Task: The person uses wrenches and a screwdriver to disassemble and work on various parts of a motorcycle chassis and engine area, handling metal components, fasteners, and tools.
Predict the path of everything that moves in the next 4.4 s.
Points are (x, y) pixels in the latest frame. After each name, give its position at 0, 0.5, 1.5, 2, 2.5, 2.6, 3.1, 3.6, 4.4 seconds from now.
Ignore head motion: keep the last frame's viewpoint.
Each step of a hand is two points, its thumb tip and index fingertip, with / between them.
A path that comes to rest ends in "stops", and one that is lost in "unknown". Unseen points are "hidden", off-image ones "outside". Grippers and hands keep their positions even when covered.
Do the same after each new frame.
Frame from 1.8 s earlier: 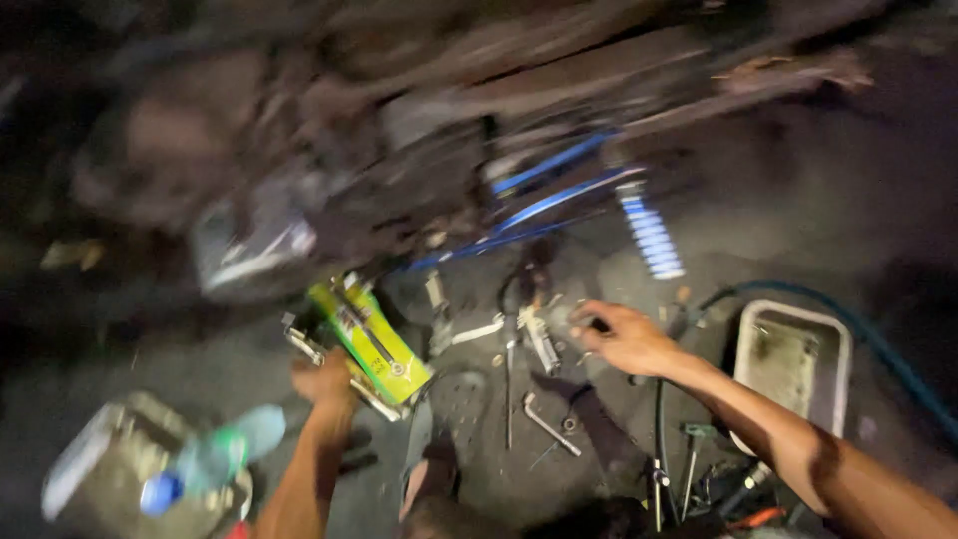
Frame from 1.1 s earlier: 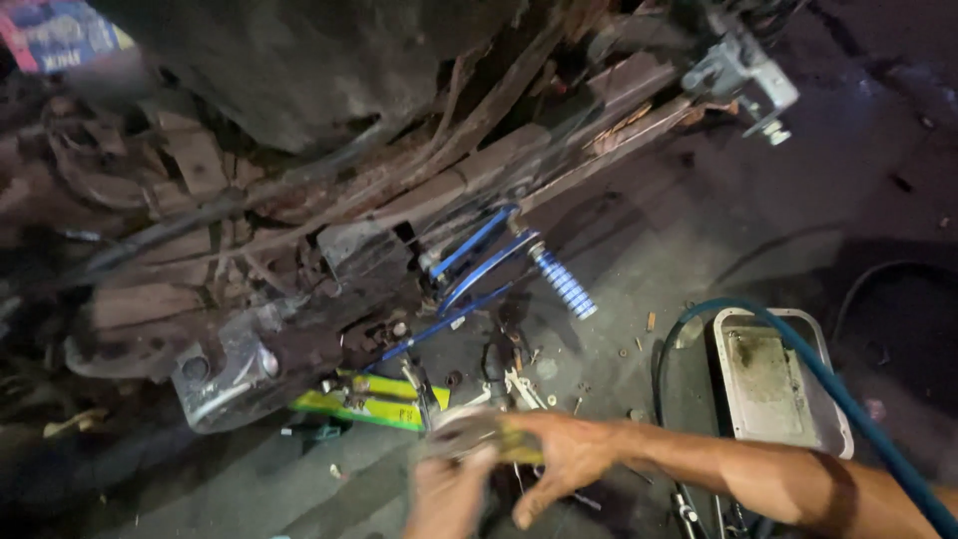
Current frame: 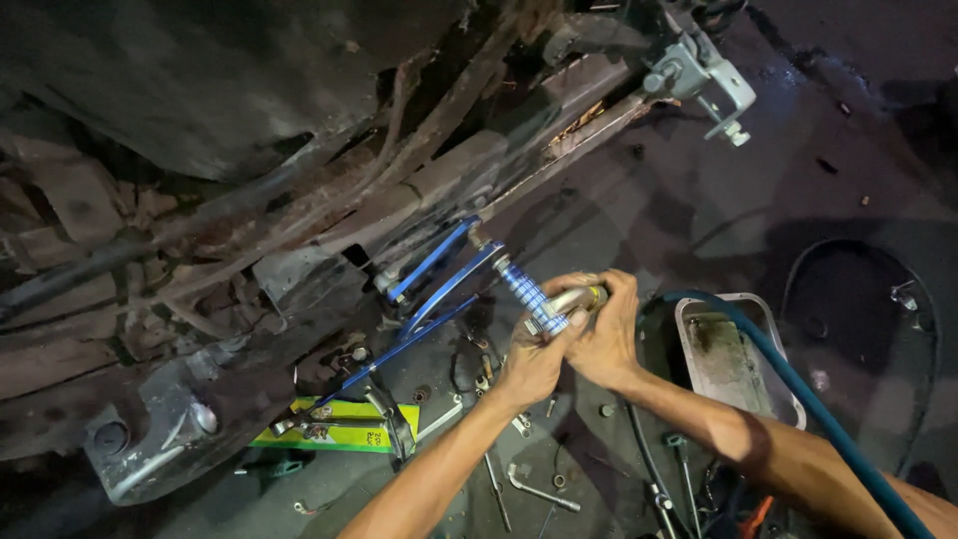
locking pliers with yellow handle: (572, 302) (567, 297) (580, 299) (538, 333) (511, 341) (507, 342) (514, 340) (575, 301) (579, 317)
blue knurled foot peg: (528, 295) (515, 278) (542, 296) (539, 295) (518, 285) (515, 284) (522, 284) (511, 277) (525, 289)
left hand: (590, 309)/(585, 279) (606, 310)/(594, 275) (464, 263)/(442, 207) (471, 270)/(458, 202) (482, 274)/(459, 204) (483, 273)/(460, 203) (483, 272)/(462, 205) (471, 273)/(460, 206) (469, 270)/(460, 204)
right hand: (562, 323)/(599, 282) (549, 305)/(577, 278) (531, 303)/(538, 319) (520, 330)/(535, 324) (458, 357)/(492, 338) (445, 364)/(476, 344) (455, 353)/(504, 331) (531, 284)/(569, 275) (530, 313)/(547, 305)

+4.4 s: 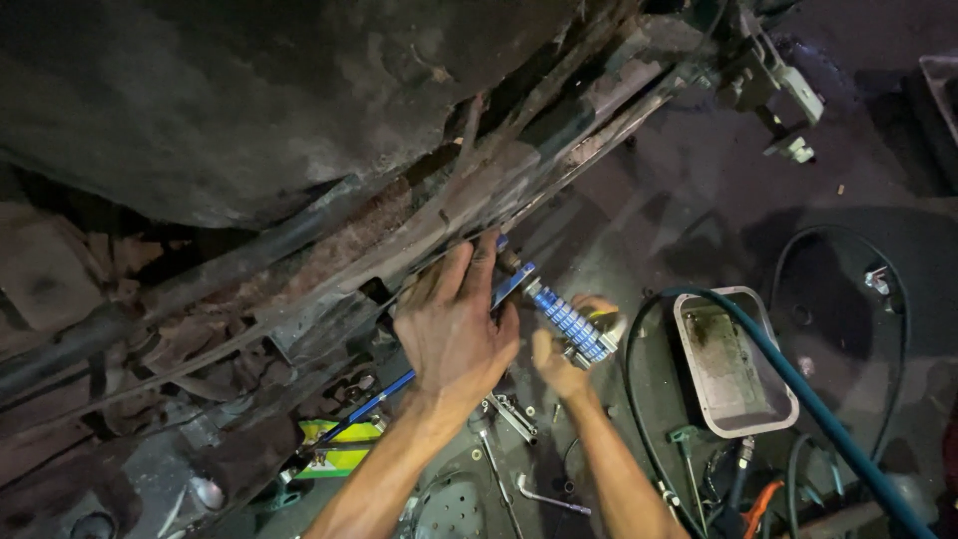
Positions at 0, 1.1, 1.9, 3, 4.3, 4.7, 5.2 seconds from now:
locking pliers with yellow handle: (602, 332) (542, 375) (609, 321) (564, 352) (552, 388) (558, 389) (557, 396)
blue knurled foot peg: (567, 322) (570, 322) (571, 318) (576, 325) (588, 319) (598, 320) (597, 323)
left hand: (502, 301)/(496, 232) (510, 300)/(491, 227) (506, 297)/(497, 232) (509, 301)/(486, 237) (516, 301)/(490, 244) (445, 454)/(441, 441) (456, 448)/(448, 433)
right hand: (546, 328)/(566, 320) (481, 393)/(498, 381) (558, 314)/(593, 297) (511, 351)/(537, 340) (478, 406)/(497, 402) (482, 415)/(500, 402) (483, 430)/(502, 409)

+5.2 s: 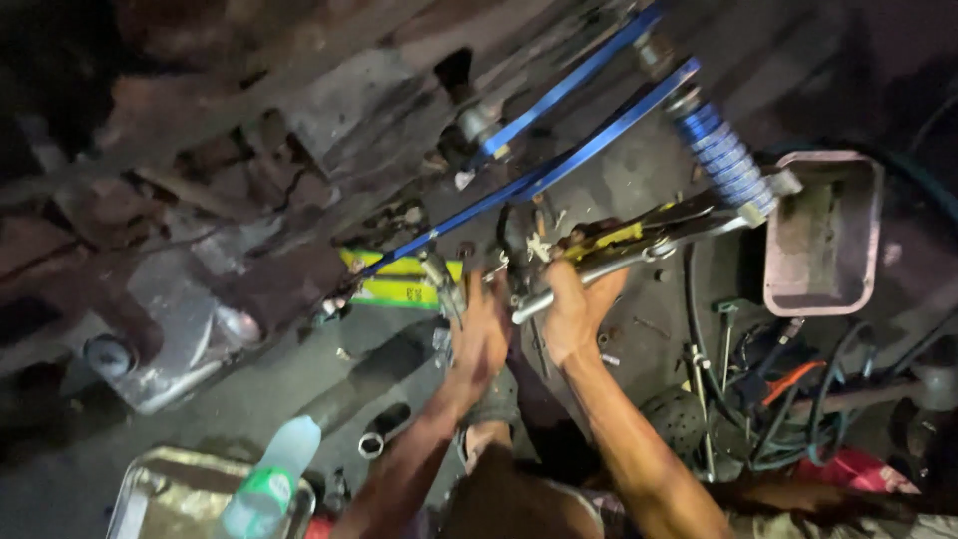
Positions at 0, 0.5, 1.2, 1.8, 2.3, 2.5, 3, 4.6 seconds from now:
locking pliers with yellow handle: (644, 243) (633, 236) (637, 235) (639, 231) (638, 228) (637, 230) (641, 229) (642, 218)
silver open-end wrench: hidden hidden (462, 337) (485, 305) (448, 321) (466, 325) (457, 315) (500, 71)
left hand: (498, 283)/(491, 268) (451, 297)/(467, 280) (461, 346)/(482, 310) (482, 318)/(495, 270) (458, 284)/(495, 288) (457, 293)/(514, 275) (455, 297)/(495, 268) (532, 80)/(541, 51)
right hand: (546, 269)/(572, 250) (546, 271)/(576, 246) (549, 264)/(575, 247) (546, 261)/(582, 237) (541, 264)/(579, 240) (548, 265)/(582, 240) (545, 255)/(583, 226) (555, 239)/(602, 222)

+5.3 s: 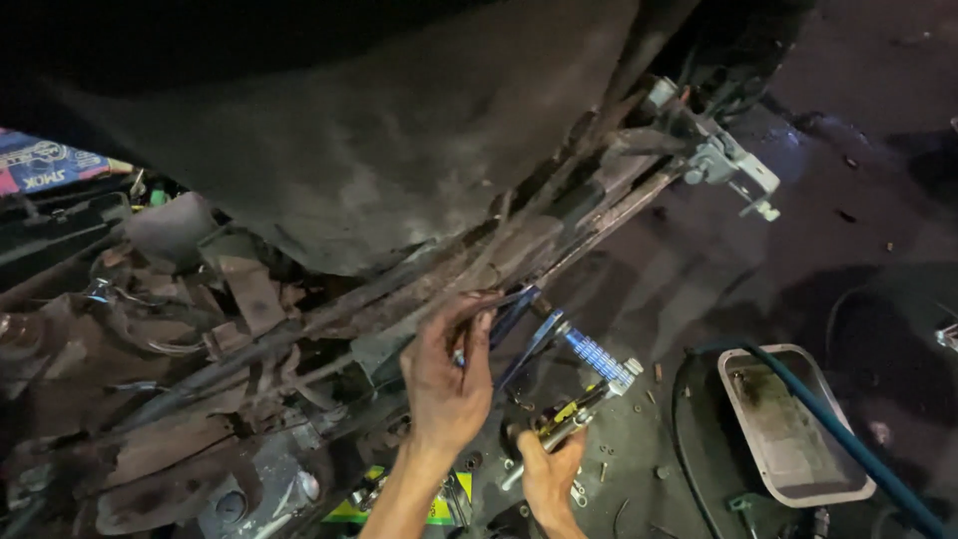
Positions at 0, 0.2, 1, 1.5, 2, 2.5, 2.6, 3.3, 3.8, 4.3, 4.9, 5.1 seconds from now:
locking pliers with yellow handle: (572, 415) (572, 417) (563, 420) (560, 420) (561, 418) (562, 426) (562, 424) (567, 423) (601, 417) (600, 425) stops
silver open-end wrench: (494, 304) (501, 301) (499, 306) (501, 308) (494, 310) (491, 312) (493, 311) (501, 313) outside outside stops
blue knurled foot peg: (594, 355) (589, 357) (574, 360) (574, 363) (580, 364) (588, 368) (587, 365) (579, 360) (593, 351) (585, 338) (601, 356) (604, 352)
blue gear shift lever with linkage: (524, 356) (524, 356) (524, 356) (524, 356) (524, 356) (524, 356) (524, 356) (524, 356) (524, 356) (524, 356) (495, 377) (499, 376)
left hand: (484, 322)/(478, 297) (486, 316)/(481, 318) (462, 311)/(461, 339) (498, 328)/(455, 358) (492, 328)/(451, 367) (486, 327)/(448, 373) (485, 330)/(447, 376) (478, 347)/(460, 342) outside (559, 528)/(549, 510) (471, 413)/(463, 404) (475, 414)/(463, 402)
right hand: (524, 435)/(547, 419) (523, 433)/(545, 415) (519, 434)/(540, 418) (514, 436)/(538, 420) (515, 435)/(537, 423) (518, 436)/(539, 429) (515, 438)/(536, 428) (522, 446)/(563, 415) (594, 456)/(643, 427) (555, 336)/(583, 365) (585, 320)/(583, 358) (561, 357)/(558, 357)

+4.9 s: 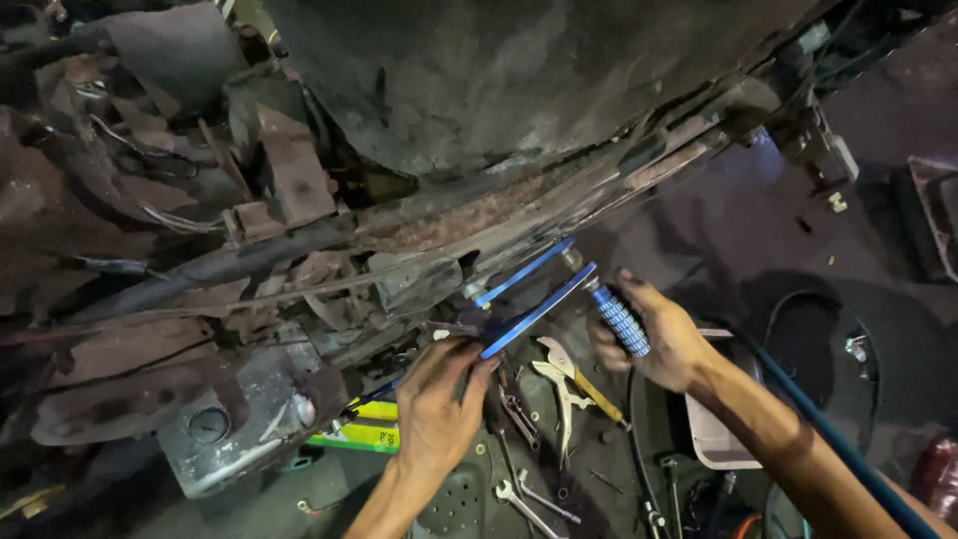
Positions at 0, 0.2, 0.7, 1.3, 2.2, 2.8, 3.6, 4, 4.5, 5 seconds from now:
green T-handle socket wrench: hidden hidden hidden hidden hidden hidden hidden hidden (279, 472) (302, 458)
blue gear shift lever with linkage: (516, 326) (518, 326) (513, 330) (520, 318) (520, 318) (488, 323) hidden hidden (519, 318) (519, 318)
left hand: (491, 361)/(481, 350) (493, 362)/(481, 347) (485, 366)/(478, 354) (466, 372)/(459, 349) (347, 433)/(334, 413) (354, 420)/(344, 410) (361, 428)/(347, 419) outside/(332, 526) outside (323, 455)/(286, 439)
right hand: (613, 281)/(602, 320) (575, 315)/(571, 314) (562, 292)/(546, 275) (548, 289)/(532, 281) (557, 297)/(550, 288) (575, 449)/(574, 447) (568, 490)/(566, 493) (501, 498)/(510, 484) (590, 460)/(583, 440) outside

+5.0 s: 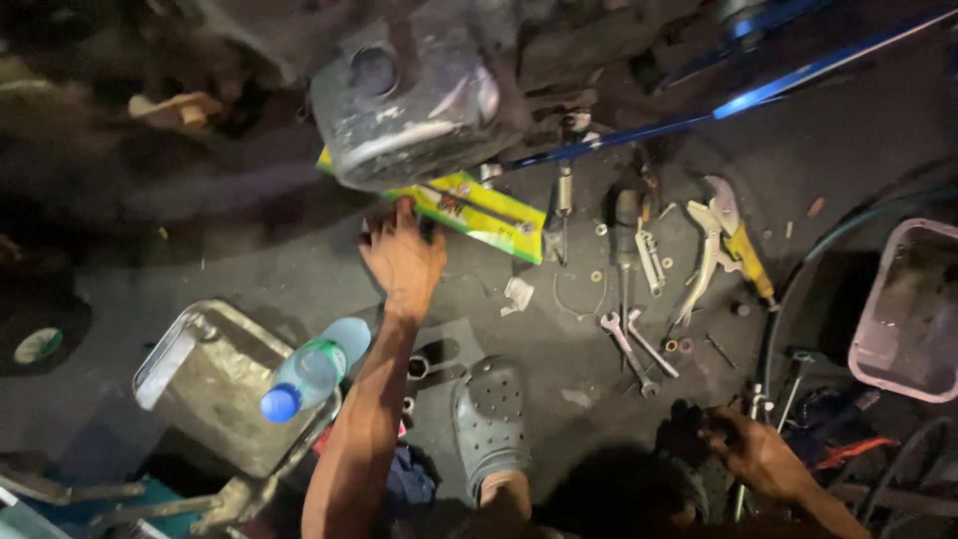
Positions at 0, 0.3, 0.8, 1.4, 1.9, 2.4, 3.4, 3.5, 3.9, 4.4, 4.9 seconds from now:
green T-handle socket wrench: (419, 228) (444, 303) (500, 342) (498, 288) (495, 268) (563, 314) stops
green T-handle socket wrench: (792, 389) (792, 389) (792, 389) (792, 389) (792, 389) (792, 389) (792, 389) (802, 361) (764, 348) (530, 310) (549, 262)
yellow-green packaged part: (457, 207) (455, 249) (467, 214) stops
left hand: (438, 233)/(406, 204) (480, 300)/(431, 262) (510, 332)/(455, 295) (482, 177)/(481, 188) (471, 170)/(474, 182) (449, 186)/(447, 188) (479, 201)/(489, 196) (482, 176)/(480, 175) stops
right hand: (712, 438)/(707, 414) (736, 395)/(723, 358) (531, 413)/(517, 333) (506, 355)/(503, 331) (507, 341)/(496, 315) (573, 376)/(568, 326) (775, 367)/(826, 343) (786, 367)/(822, 352) (751, 361)/(756, 319) (583, 293)/(585, 259) (572, 322)/(562, 321)

